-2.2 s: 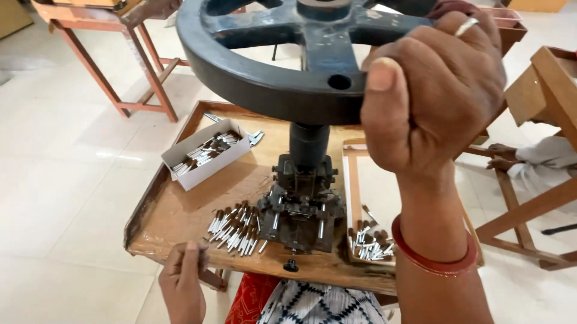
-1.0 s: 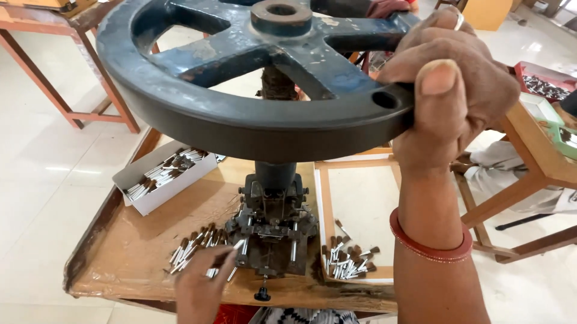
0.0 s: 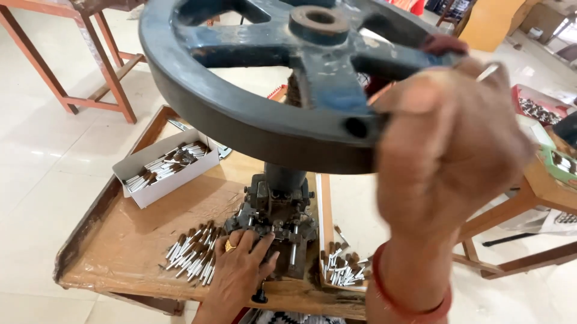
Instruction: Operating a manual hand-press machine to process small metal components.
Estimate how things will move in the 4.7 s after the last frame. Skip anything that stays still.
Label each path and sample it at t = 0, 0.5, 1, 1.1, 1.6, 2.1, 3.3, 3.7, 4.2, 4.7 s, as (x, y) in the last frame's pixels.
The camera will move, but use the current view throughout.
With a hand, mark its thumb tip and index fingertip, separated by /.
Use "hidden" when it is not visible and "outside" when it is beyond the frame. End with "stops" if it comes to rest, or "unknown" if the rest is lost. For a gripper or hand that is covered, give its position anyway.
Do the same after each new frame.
blue press handwheel: (316, 40) (305, 41) (311, 22) (312, 27) (314, 41) (316, 36) (308, 35) (310, 25) (318, 29) (313, 37)
small metal-ferrule brush tip: (274, 234) (288, 238) hidden hidden hidden hidden hidden hidden hidden hidden
small metal-ferrule brush tip: hidden hidden (160, 254) (163, 254) (192, 240) (269, 234) (283, 238) hidden hidden hidden
small metal-ferrule brush tip: hidden hidden hidden hidden hidden hidden hidden hidden (228, 234) (273, 234)
left hand: (275, 259)/(269, 234) (289, 256)/(299, 240) (160, 254)/(157, 252) (161, 253)/(158, 252) (196, 246)/(191, 241) (276, 254)/(259, 226) (285, 250)/(295, 237) (196, 248)/(193, 248) (222, 245)/(218, 237) (279, 257)/(265, 229)
right hand: (412, 99)/(381, 120) (482, 79)/(424, 103) (484, 65)/(429, 93) (479, 67)/(426, 94) (490, 68)/(425, 92) (488, 67)/(420, 95) (488, 79)/(425, 102) (430, 86)/(414, 89) (500, 76)/(437, 93) (496, 72)/(434, 92)

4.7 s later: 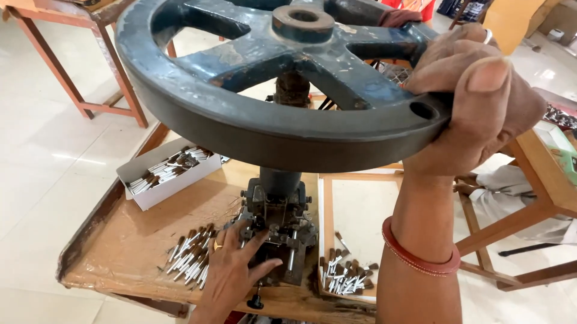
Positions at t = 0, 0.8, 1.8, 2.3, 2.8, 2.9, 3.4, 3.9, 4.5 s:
blue press handwheel: (301, 39) (303, 52) (302, 42) (301, 38) (315, 33) (306, 33) (290, 32) (306, 33) (314, 33)
small metal-ferrule brush tip: hidden hidden (163, 254) (261, 241) (273, 238) (271, 241) (272, 238) hidden hidden
left hand: (277, 260)/(263, 232) (275, 257)/(271, 249) (165, 257)/(158, 256) (256, 249)/(252, 246) (276, 268)/(266, 235) (274, 269)/(265, 237) (271, 249)/(267, 234) (203, 262)/(205, 246) (266, 249)/(263, 242)
right hand: (489, 74)/(428, 95) (239, 78)/(291, 134) unknown

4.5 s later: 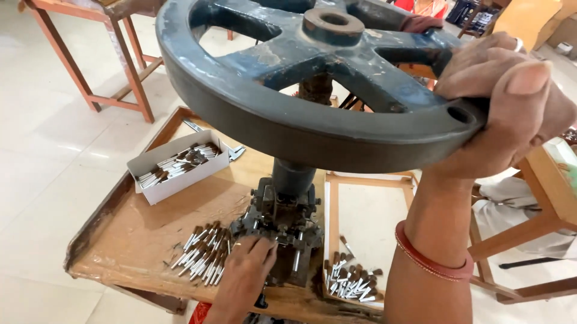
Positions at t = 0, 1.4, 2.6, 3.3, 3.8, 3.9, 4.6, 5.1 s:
blue press handwheel: (332, 40) (320, 45) (338, 43) (327, 42) (326, 49) (323, 61) (329, 38) (322, 41)
small metal-ferrule brush tip: (275, 239) (275, 255) hidden hidden hidden hidden hidden hidden
small metal-ferrule brush tip: hidden hidden (177, 266) (278, 238) (280, 240) (281, 244) hidden hidden
left hand: (271, 250)/(267, 244) (275, 260)/(270, 257) (169, 271)/(168, 269) (285, 258)/(269, 230) (281, 269)/(274, 241) (282, 265)/(277, 245) (252, 247)/(247, 251) (196, 248)/(194, 242)
right hand: (527, 80)/(454, 102) (433, 97)/(437, 103) (506, 86)/(460, 100) (513, 82)/(430, 109) (455, 105)/(413, 141) (294, 99)/(324, 154) (409, 90)/(371, 113) (473, 89)/(416, 107)

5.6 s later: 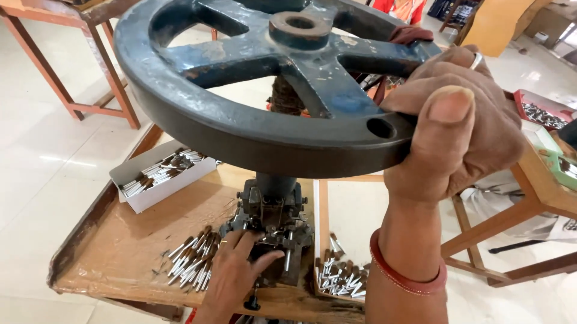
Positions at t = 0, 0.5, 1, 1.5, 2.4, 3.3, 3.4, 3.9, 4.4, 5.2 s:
blue press handwheel: (298, 43) (299, 43) (305, 47) (305, 58) (339, 32) (312, 40) (312, 45) (300, 48) (338, 29) (292, 36)
small metal-ferrule brush tip: hidden hidden hidden hidden (189, 238) (273, 242) (274, 240) (281, 241) (290, 235) (290, 235)
small metal-ferrule brush tip: hidden hidden hidden hidden hidden hidden hidden hidden (190, 238) (266, 238)
left hand: (272, 251)/(258, 236) (272, 258)/(265, 241) (269, 265)/(261, 235) (275, 265)/(272, 247) (188, 245)/(185, 241) (275, 272)/(269, 243) (273, 266)/(268, 243) (272, 255)/(281, 243) (184, 245)/(182, 244) (274, 269)/(259, 229)
right hand: (460, 95)/(393, 110) (466, 95)/(390, 114) (465, 96)/(396, 110) (169, 92)/(244, 141) (476, 118)/(474, 77) (508, 63)/(452, 73) (498, 80)/(430, 118) (468, 52)/(419, 78) (473, 88)/(467, 60) (355, 135)/(355, 102)

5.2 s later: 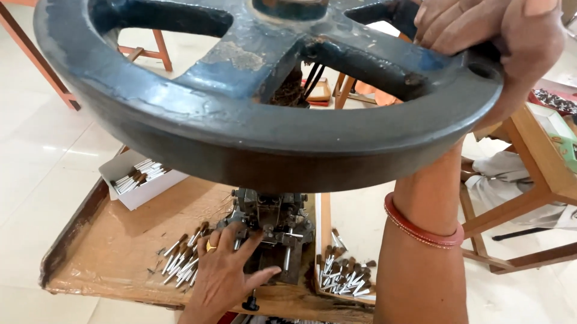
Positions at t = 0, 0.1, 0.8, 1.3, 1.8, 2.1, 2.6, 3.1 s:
blue press handwheel: (290, 18) (299, 15) (310, 34) (303, 33) (303, 27) (311, 28) (308, 36) (329, 37)
small metal-ferrule brush tip: (291, 234) (291, 234) (291, 234) (310, 232) (386, 263) stops
small metal-ferrule brush tip: hidden hidden hidden hidden hidden (188, 248) (269, 247) (276, 239)
left hand: (277, 271)/(259, 229) (273, 271)/(263, 232) (281, 250)/(277, 240) (305, 245)/(309, 233) (186, 253)/(185, 250) (185, 253)/(179, 251) (285, 263)/(261, 240) (277, 264)/(271, 240)
right hand: (363, 132)/(364, 94) (355, 131)/(355, 96) (477, 137)/(411, 115) (549, 57)/(455, 85) (426, 67)/(441, 57) (549, 49)/(472, 78) (545, 77)/(475, 65) (551, 89)/(474, 142)

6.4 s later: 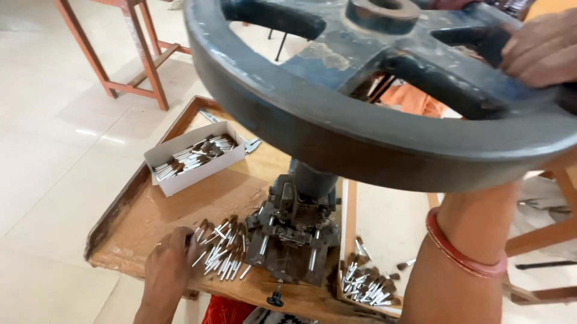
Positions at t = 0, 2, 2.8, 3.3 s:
blue press handwheel: hidden hidden (381, 36) (402, 34)
left hand: (200, 245)/(193, 239) (267, 255)/(263, 256) (296, 244)/(287, 237) (296, 262)/(293, 236)

